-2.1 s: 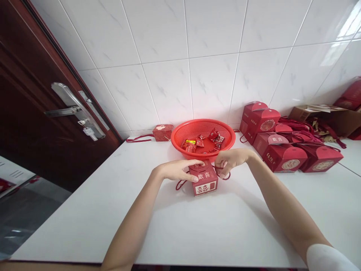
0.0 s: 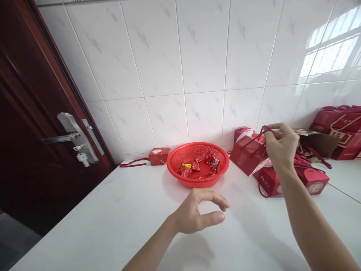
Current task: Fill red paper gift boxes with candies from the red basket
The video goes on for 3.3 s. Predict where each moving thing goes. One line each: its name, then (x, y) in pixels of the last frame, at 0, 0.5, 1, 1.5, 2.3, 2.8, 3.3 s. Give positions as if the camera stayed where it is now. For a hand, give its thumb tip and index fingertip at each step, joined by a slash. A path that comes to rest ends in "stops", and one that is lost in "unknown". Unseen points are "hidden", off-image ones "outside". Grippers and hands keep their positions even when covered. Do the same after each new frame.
red gift box with cord handles: (249, 154) (264, 151) (262, 156) (263, 154) (266, 156) stops
red plastic basket: (198, 164) (198, 164) (198, 164) (198, 164) (198, 164) (198, 164) (205, 165)
left hand: (227, 220)/(231, 212) (239, 249)/(243, 246) (239, 249)/(243, 247) (239, 249)/(243, 248) (239, 250)/(243, 248) (223, 209)/(229, 205) (193, 204)/(208, 196)
right hand: (264, 134)/(262, 132) (272, 131)/(269, 128) (262, 135)/(261, 134) (257, 143)/(264, 136) (247, 145)/(260, 133) unknown

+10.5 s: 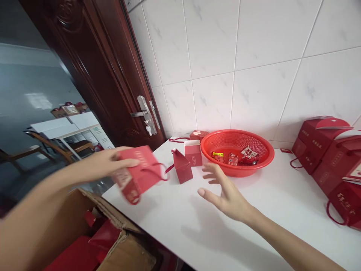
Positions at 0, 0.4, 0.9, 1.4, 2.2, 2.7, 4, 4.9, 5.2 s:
red gift box with cord handles: hidden (203, 163) (224, 187) (220, 193) (224, 192) (232, 202) stops
right hand: (201, 189)/(203, 170) (218, 168)/(213, 157) (240, 173)/(243, 174) (228, 171)/(226, 172) (245, 203)/(237, 188) (243, 208)/(239, 187) (272, 158)/(265, 154) (241, 148)/(242, 142) (248, 143)/(252, 147)

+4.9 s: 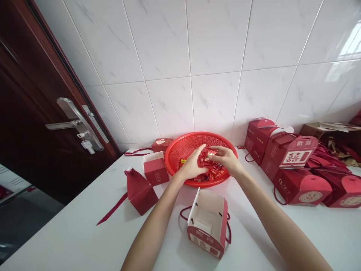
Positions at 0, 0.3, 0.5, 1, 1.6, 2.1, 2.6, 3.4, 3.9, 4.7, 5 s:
red plastic basket: (201, 158) (199, 159) (201, 154) (201, 152) (202, 151) (202, 147) (196, 149) (199, 150) (196, 149) (199, 148) (199, 148)
red candy packet with nut picture: (211, 154) (216, 152) (221, 153) (221, 155) (227, 151) (226, 150) (228, 151) (220, 160) (218, 159) (217, 161) (216, 163)
left hand: (206, 170)/(207, 147) (207, 186)/(206, 166) (208, 183)/(207, 162) (205, 175)/(206, 166) (207, 172)/(210, 170) (210, 173)/(222, 171) (213, 164)/(212, 158) (208, 175)/(214, 170) (203, 158)/(205, 158) (190, 170)/(200, 164) (195, 171)/(198, 169)
right hand: (208, 157)/(208, 149) (214, 151)/(218, 153) (217, 150)/(220, 152) (216, 149)/(219, 152) (222, 144)/(225, 148) (221, 145)/(223, 149) (223, 145)/(224, 148) (216, 153)/(218, 153) (210, 158)/(215, 153) (210, 161)/(215, 156) (208, 164)/(212, 158)

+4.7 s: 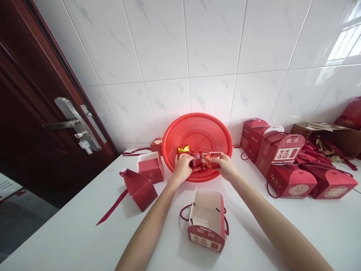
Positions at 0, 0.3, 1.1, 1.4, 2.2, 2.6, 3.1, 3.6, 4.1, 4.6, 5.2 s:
red plastic basket: (197, 147) (197, 147) (193, 147) (193, 146) (193, 145) (189, 152) stops
red candy packet with black character: hidden hidden (196, 164) (196, 162) (200, 166) (197, 174) (196, 174) (199, 175) (200, 176) (203, 175) (203, 176)
red candy packet with nut picture: (214, 159) (213, 160) (213, 161) (214, 160) (222, 150) (217, 165) (214, 170) (214, 171) (214, 171) (216, 170) (218, 168)
left hand: (188, 168)/(198, 162) (193, 170)/(196, 167) (190, 163)/(194, 163) (190, 160)/(193, 160) (194, 166)/(195, 163) (191, 176)/(192, 172) (191, 177)/(191, 172) (194, 178)/(193, 171) (195, 180)/(196, 173) stops
right hand: (207, 159)/(212, 154) (206, 161)/(209, 156) (207, 162)/(210, 156) (208, 161)/(210, 156) (215, 150)/(216, 149) (210, 163)/(211, 162) (206, 170)/(208, 167) (205, 176)/(207, 169) (206, 173)/(208, 169) (207, 171)/(210, 168) (209, 168)/(211, 165)

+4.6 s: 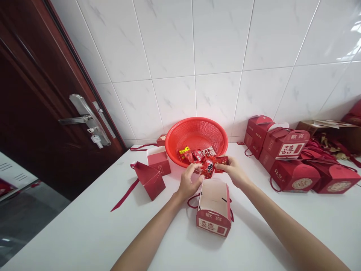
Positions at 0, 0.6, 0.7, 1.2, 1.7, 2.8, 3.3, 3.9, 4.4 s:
red gift box with cord handles: (214, 209) (214, 209) (214, 209) (214, 209) (214, 209) (214, 209) (216, 206) (222, 211) (224, 208)
red candy packet with black character: (208, 168) (209, 168) (209, 167) (208, 165) (213, 163) (210, 193) (210, 199) (220, 203) (220, 203)
red candy packet with nut picture: (221, 163) (223, 161) (224, 160) (223, 162) (228, 158) (225, 183) (223, 180) (225, 178) (226, 170)
left hand: (201, 175)/(202, 167) (201, 174)/(200, 167) (202, 173)/(201, 167) (203, 170)/(205, 172) (203, 171)/(205, 176) (198, 189)/(208, 192) (201, 185)/(218, 183) (211, 183)/(221, 186) (221, 185)/(224, 176)
right hand: (212, 164)/(215, 161) (214, 161)/(216, 159) (214, 161)/(216, 158) (215, 161)/(214, 159) (219, 157)/(218, 155) (218, 185)/(210, 187) (215, 184)/(214, 190) (213, 180)/(218, 187) (224, 158)/(223, 167)

